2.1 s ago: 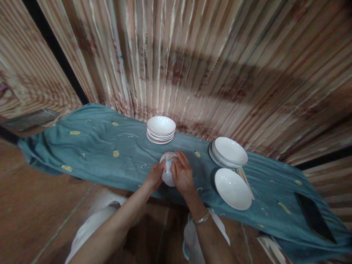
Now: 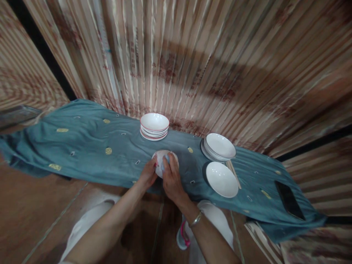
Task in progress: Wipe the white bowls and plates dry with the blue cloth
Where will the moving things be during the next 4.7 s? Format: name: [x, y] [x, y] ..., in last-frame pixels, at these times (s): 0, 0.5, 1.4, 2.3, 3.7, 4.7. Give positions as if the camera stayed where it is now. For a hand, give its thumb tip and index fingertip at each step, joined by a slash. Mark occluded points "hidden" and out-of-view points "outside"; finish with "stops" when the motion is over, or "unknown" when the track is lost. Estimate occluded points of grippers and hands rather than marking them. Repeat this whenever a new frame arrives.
white bowl with pink floral pattern: [163, 163] [170, 161] [179, 156] [222, 176] stops
small light blue cloth: [164, 161] [181, 163] hidden hidden [176, 164] [168, 133]
left hand: [158, 155]/[162, 156] [175, 165]/[173, 160] [178, 175]/[166, 149] [210, 179]/[205, 162] [170, 159]/[163, 147] [161, 151]/[157, 144]
right hand: [165, 170]/[163, 157] [184, 164]/[177, 158] [194, 163]/[189, 161] [236, 185]/[232, 182] [178, 156]/[171, 151] [169, 126]/[167, 125]

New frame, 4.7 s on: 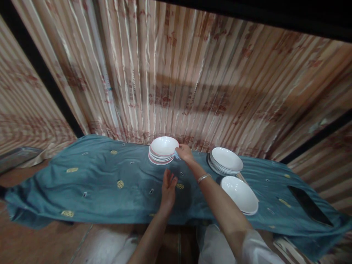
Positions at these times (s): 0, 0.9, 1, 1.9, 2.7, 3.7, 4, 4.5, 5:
white bowl with red rim: [164, 147] [191, 186] stops
small light blue cloth: [177, 155] [208, 186] [203, 184] [181, 185] [191, 183] [182, 176] [185, 174] [189, 181] [186, 190]
left hand: [175, 175]/[168, 168] [181, 187]/[180, 184] [182, 186]/[181, 184] [179, 182]/[178, 178] [183, 182]/[180, 178] stops
right hand: [177, 148]/[175, 148] [209, 179]/[206, 176] [206, 178]/[203, 171] [183, 194]/[179, 193] [194, 184]/[193, 187] [183, 186]/[178, 177] [188, 183]/[182, 172] [195, 186]/[189, 186] [192, 190]/[188, 194]

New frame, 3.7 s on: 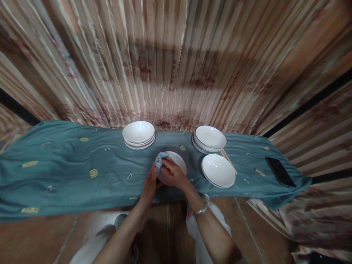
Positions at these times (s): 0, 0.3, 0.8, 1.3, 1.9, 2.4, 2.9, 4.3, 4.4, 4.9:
small light blue cloth: [160, 160] [165, 157] [170, 163] [166, 172] [162, 161] [171, 156] [176, 169] [165, 159] [167, 158] [174, 160]
right hand: [162, 169]/[156, 161] [168, 165]/[162, 156] [175, 167]/[169, 168] [172, 172]/[168, 176] [164, 169]/[156, 164] [175, 162]/[171, 156] [183, 170]/[182, 173] [167, 167]/[163, 155] [170, 165]/[167, 152] [181, 162]/[178, 158]

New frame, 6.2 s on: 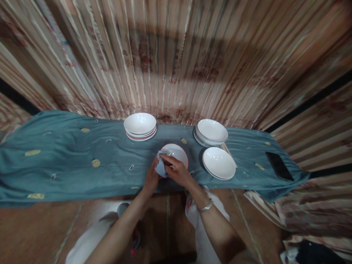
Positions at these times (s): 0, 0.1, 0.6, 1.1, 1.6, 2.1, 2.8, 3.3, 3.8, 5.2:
small light blue cloth: [161, 164] [161, 161] [167, 151] [173, 160] [171, 173] [164, 162] [171, 159] [169, 172] [174, 176] [158, 154]
right hand: [165, 168]/[158, 155] [165, 166]/[158, 154] [171, 154]/[168, 143] [180, 157]/[179, 157] [168, 169]/[167, 173] [162, 158]/[161, 158] [173, 162]/[171, 159] [165, 168]/[163, 169] [172, 177]/[169, 173] [161, 156]/[154, 151]

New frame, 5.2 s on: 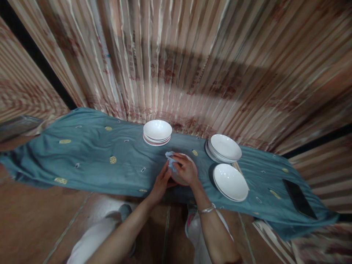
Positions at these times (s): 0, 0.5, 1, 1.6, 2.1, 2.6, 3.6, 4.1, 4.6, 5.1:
small light blue cloth: [171, 161] [173, 176] [183, 179] [176, 167] [182, 181] [187, 177] [196, 169] [198, 166] [197, 162] [177, 159]
left hand: [172, 168]/[170, 161] [166, 165]/[173, 162] [172, 168]/[172, 161] [172, 169]/[172, 162] [172, 167]/[171, 162] [169, 167]/[168, 163] [186, 191]/[188, 182] [186, 184]/[188, 186] [179, 172]/[177, 174] [175, 168]/[177, 167]
right hand: [173, 163]/[168, 157] [172, 177]/[169, 174] [187, 181]/[181, 183] [178, 171]/[174, 163] [182, 180]/[180, 183] unknown

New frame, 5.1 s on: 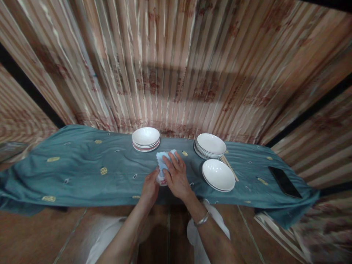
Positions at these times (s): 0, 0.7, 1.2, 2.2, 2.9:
small light blue cloth: [164, 160] [174, 154] [161, 162] [171, 161] [168, 175]
left hand: [162, 168]/[165, 167] [156, 165]/[160, 168] [157, 164]/[159, 165] [148, 166]/[153, 162] [146, 167]/[153, 162]
right hand: [165, 171]/[162, 157] [176, 158]/[172, 152] [162, 174]/[158, 161] [173, 163]/[172, 158] [162, 184]/[171, 169]

